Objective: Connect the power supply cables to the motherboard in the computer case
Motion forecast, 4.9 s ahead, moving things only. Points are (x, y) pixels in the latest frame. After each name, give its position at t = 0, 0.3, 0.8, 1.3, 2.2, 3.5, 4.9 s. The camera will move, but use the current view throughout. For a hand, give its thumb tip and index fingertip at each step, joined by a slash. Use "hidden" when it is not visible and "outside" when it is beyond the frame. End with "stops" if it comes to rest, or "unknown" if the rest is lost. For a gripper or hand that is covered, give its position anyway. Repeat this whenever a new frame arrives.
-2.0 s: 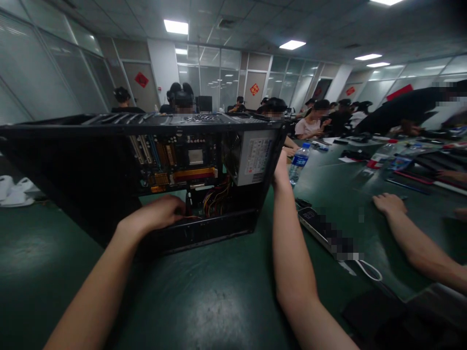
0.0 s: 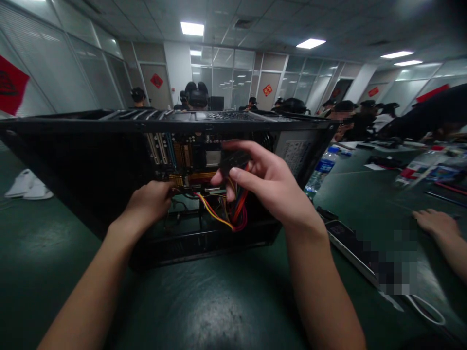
multicolored power cable bundle with black connector: (235, 194) (246, 192) (219, 228) (207, 213) (212, 227) (221, 186) (221, 190)
thin power cable with small connector: (182, 193) (184, 205) (176, 186) (179, 185) (179, 224) (169, 191) (169, 226)
left hand: (168, 196)/(176, 194) (165, 212)/(173, 212) (184, 186)/(190, 188) (183, 199)/(186, 177) (170, 219)/(180, 205) (162, 195)/(168, 196) (133, 242)/(162, 236)
right hand: (228, 173)/(219, 150) (245, 163)/(234, 140) (204, 218)/(199, 208) (197, 190)/(199, 182) (188, 208)/(189, 184) (229, 150)/(225, 141) (223, 159)/(223, 152)

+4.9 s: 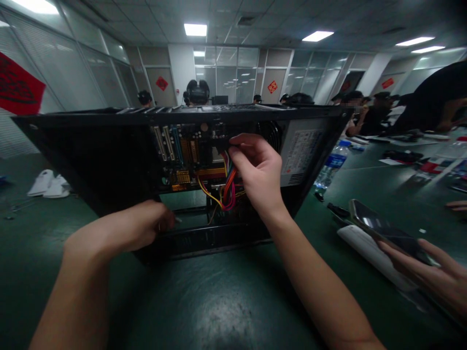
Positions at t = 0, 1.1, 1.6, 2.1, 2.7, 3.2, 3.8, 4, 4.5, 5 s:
multicolored power cable bundle with black connector: (228, 183) (211, 198) (213, 202) (220, 203) stops
left hand: (144, 234)/(171, 229) (208, 189)/(209, 189) (207, 195)/(207, 199) (212, 194)/(211, 200) (212, 195)/(210, 202) (214, 193)/(213, 199) (216, 192)/(210, 207) (213, 196)/(210, 208) (214, 194)/(213, 206) (213, 195)/(213, 204)
right hand: (230, 150)/(230, 144) (218, 178)/(212, 174) (222, 189)/(219, 188) (232, 194)/(229, 192) (231, 195)/(228, 192) (232, 194)/(229, 191) (229, 195)/(227, 192) stops

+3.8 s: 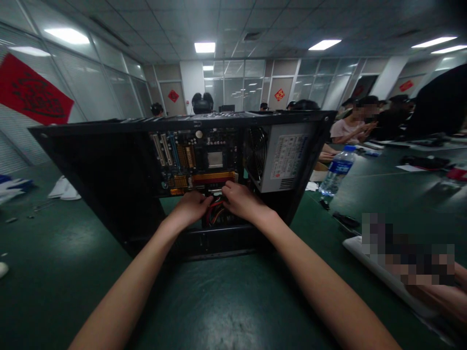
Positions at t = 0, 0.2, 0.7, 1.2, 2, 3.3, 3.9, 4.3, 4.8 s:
left hand: (213, 196)/(207, 212) (210, 200)/(206, 213) (211, 199)/(210, 211) (210, 200)/(211, 209) (210, 200)/(210, 207) (211, 193)/(206, 197) stops

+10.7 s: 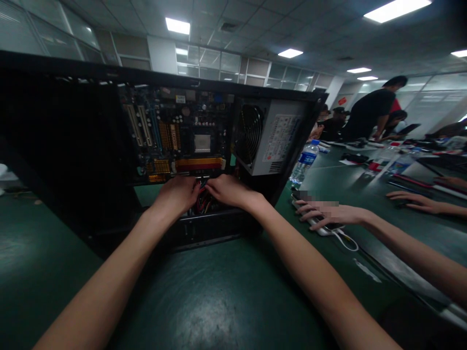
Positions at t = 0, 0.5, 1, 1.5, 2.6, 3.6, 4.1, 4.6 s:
left hand: (200, 184)/(196, 191) (201, 182)/(196, 190) (199, 182)/(196, 190) (201, 182)/(197, 190) (205, 186)/(196, 179) (204, 186)/(190, 192) (202, 188)/(193, 192) (202, 189)/(195, 193)
right hand: (207, 187)/(210, 191) (207, 185)/(210, 188) (205, 186)/(209, 189) (206, 185)/(209, 188) (209, 182)/(213, 185) (212, 181)/(214, 182) (211, 181)/(212, 182) (418, 232)/(396, 246)

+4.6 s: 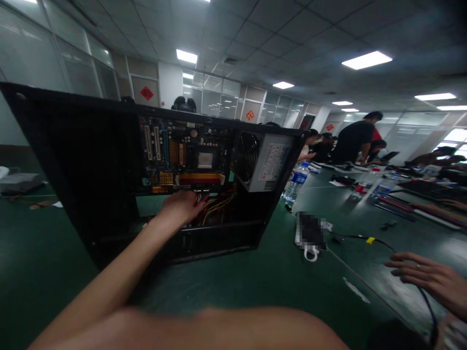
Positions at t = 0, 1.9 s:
right hand: (388, 248)/(376, 262) (182, 262)/(188, 254)

